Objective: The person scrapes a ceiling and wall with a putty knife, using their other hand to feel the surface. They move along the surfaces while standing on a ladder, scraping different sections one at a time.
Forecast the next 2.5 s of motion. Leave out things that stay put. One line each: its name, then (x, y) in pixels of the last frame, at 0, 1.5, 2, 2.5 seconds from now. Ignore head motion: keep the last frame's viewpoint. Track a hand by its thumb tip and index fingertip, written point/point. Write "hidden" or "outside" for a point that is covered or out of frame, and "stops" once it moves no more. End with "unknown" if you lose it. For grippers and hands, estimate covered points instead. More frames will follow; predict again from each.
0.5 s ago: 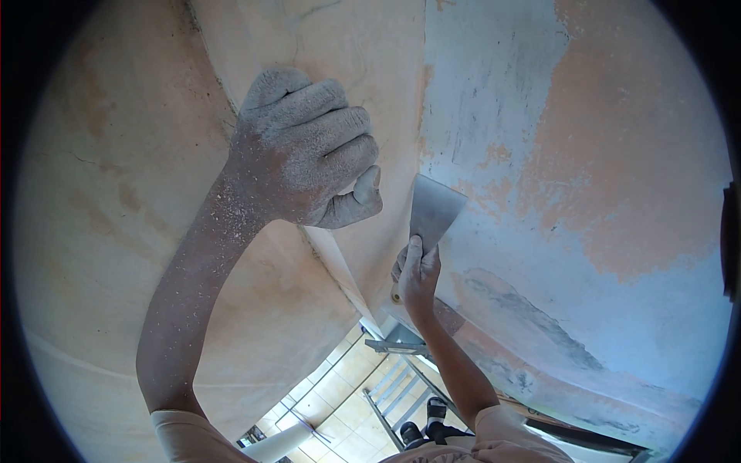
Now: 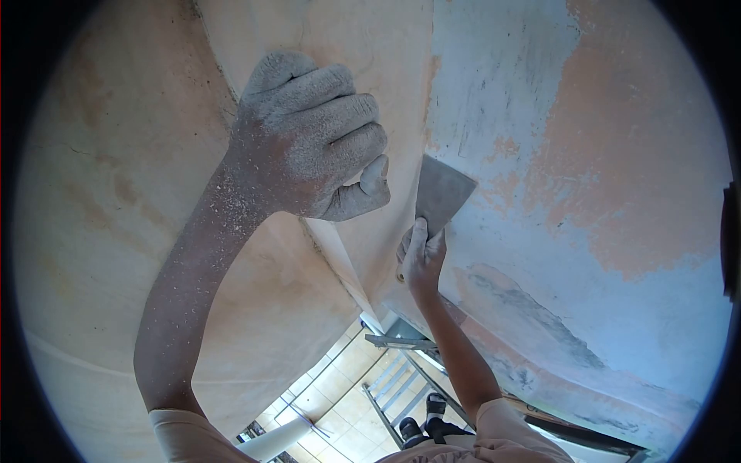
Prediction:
metal putty knife: (437, 201) (461, 185) (467, 194) (468, 209)
right hand: (417, 224)/(413, 222) (456, 214)/(459, 204) (456, 217)/(461, 206) (452, 227)/(452, 216)

